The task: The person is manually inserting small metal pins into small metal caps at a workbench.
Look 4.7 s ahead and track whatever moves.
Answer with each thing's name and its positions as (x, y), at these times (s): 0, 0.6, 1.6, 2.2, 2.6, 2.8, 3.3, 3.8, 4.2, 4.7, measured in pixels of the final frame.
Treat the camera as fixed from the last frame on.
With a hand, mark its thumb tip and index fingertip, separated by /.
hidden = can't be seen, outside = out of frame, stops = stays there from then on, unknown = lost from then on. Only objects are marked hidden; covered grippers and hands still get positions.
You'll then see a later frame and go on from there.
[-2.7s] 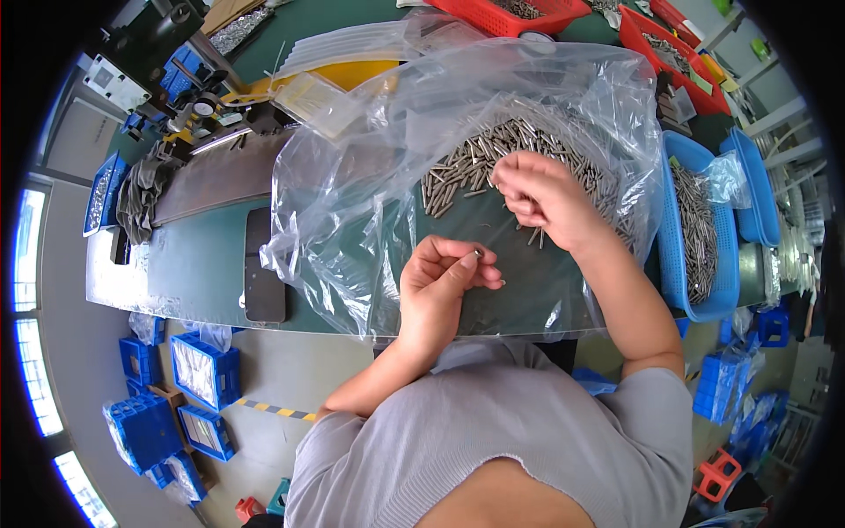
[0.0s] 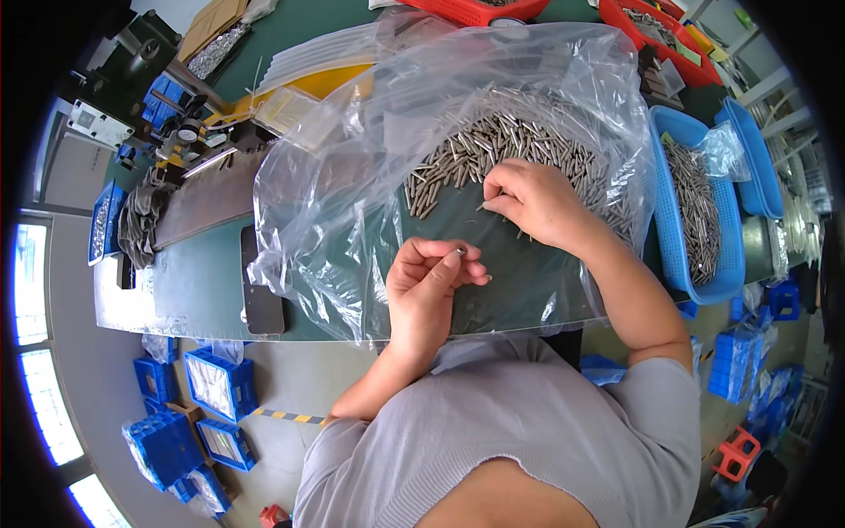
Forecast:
thin metal pin: (481, 207) (482, 206) (456, 246) (458, 247) hidden hidden hidden hidden hidden hidden
thin metal pin: hidden hidden hidden hidden (495, 204) (492, 202) (473, 234) (468, 248) (461, 243) hidden
right hand: (493, 205)/(499, 195) (494, 206)/(500, 196) (463, 247)/(467, 247) (466, 243)/(470, 241) (515, 170)/(507, 176) (509, 200)/(510, 193) (488, 219)/(494, 219) (477, 237)/(486, 233) (471, 240)/(476, 237) (700, 180)/(705, 179)

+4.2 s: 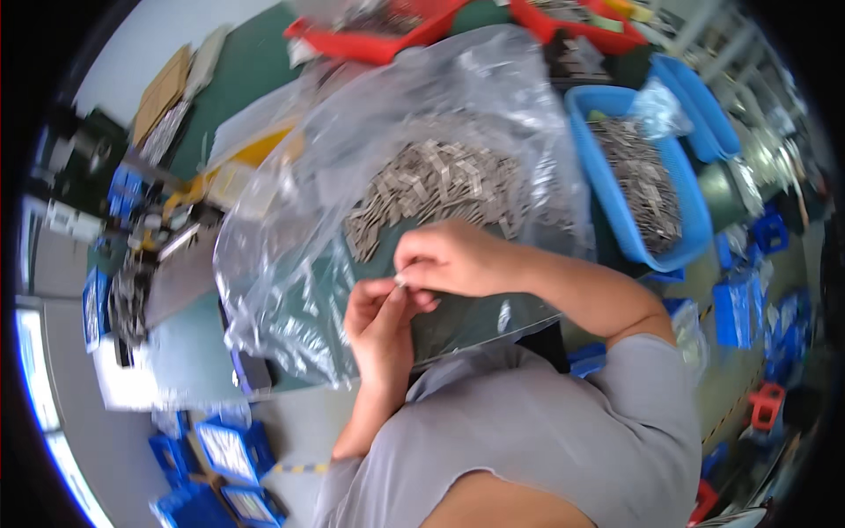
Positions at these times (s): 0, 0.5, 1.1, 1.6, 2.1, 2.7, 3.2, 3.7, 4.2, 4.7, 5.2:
thin metal pin: hidden hidden hidden hidden (409, 247) (408, 256) (403, 284) (408, 265) hidden hidden hidden
thin metal pin: hidden hidden hidden hidden hidden hidden hidden hidden hidden (430, 243) (413, 280)
right hand: (410, 275)/(416, 270) (630, 148)/(636, 145) (498, 242)/(489, 229) (434, 237)/(431, 228) (420, 249)/(420, 240) (411, 237)/(417, 241) (405, 271)/(412, 268) (414, 242)/(418, 245) (456, 234)/(454, 226) (445, 240)/(445, 229) (426, 267)/(432, 256)

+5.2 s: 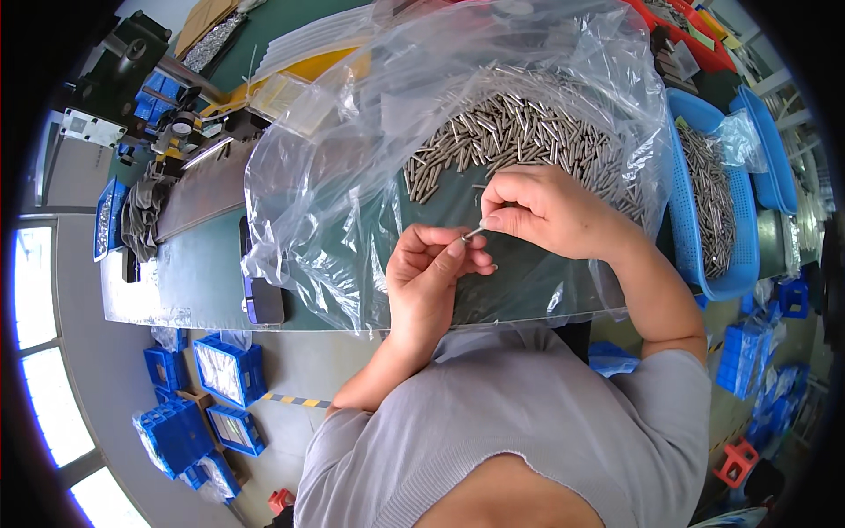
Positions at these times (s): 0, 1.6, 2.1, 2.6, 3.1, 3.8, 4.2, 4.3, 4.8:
thin metal pin: hidden (482, 187) (471, 231) (466, 233) hidden hidden hidden hidden hidden
thin metal pin: hidden hidden hidden hidden (483, 186) (473, 228) (469, 237) (474, 235) hidden
right hand: (492, 222)/(501, 212) (500, 200)/(507, 190) (482, 215)/(480, 217) (472, 227)/(474, 227) (502, 187)/(500, 179) (486, 215)/(493, 212) (479, 234)/(485, 230) (483, 220)/(488, 219) (504, 182)/(510, 175)

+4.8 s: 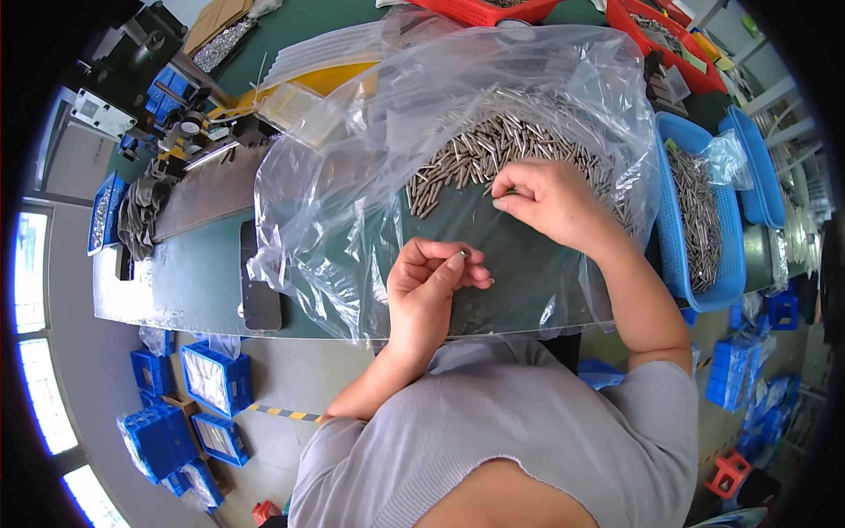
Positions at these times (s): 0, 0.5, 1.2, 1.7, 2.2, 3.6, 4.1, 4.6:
thin metal pin: hidden hidden hidden hidden (497, 194) (476, 233) hidden hidden
thin metal pin: hidden hidden hidden hidden hidden hidden (497, 188) (489, 225)
right hand: (503, 199)/(508, 193) (490, 207)/(493, 202) (467, 227)/(461, 228) (484, 213)/(486, 220) (508, 188)/(513, 186) (484, 215)/(481, 217) (508, 186)/(509, 174) (490, 217)/(496, 215)

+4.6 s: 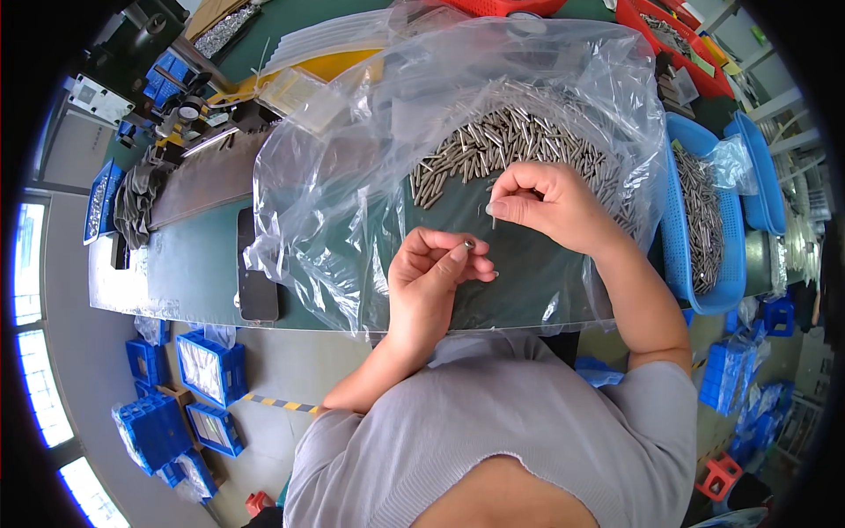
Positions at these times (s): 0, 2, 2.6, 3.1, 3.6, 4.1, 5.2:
thin metal pin: hidden (501, 195) (477, 246) hidden hidden hidden hidden
right hand: (494, 210)/(501, 209) (518, 195)/(520, 186) (490, 239)/(495, 234) (477, 246)/(483, 244) (515, 168)/(513, 172) (496, 189)/(497, 189) (476, 242)/(476, 242)

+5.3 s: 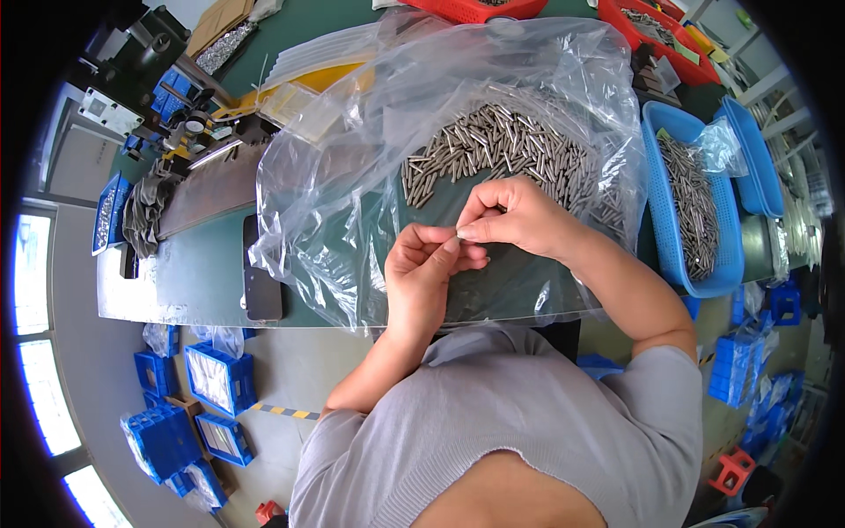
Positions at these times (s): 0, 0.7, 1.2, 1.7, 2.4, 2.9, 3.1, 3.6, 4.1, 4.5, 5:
thin metal pin: hidden hidden hidden hidden (496, 201) (476, 235) (473, 239) (465, 240) hidden hidden hidden
thin metal pin: hidden hidden hidden hidden hidden hidden hidden hidden (480, 194) (488, 199) (471, 237)
right hand: (468, 231)/(468, 232) (709, 176)/(707, 169) (552, 215)/(555, 200) (502, 197)/(499, 189) (515, 202)/(519, 195) (491, 221)/(499, 218) (489, 227)/(495, 222) (477, 238)/(485, 233) (503, 188)/(499, 188) (501, 200)/(500, 191) (485, 229)/(492, 222)

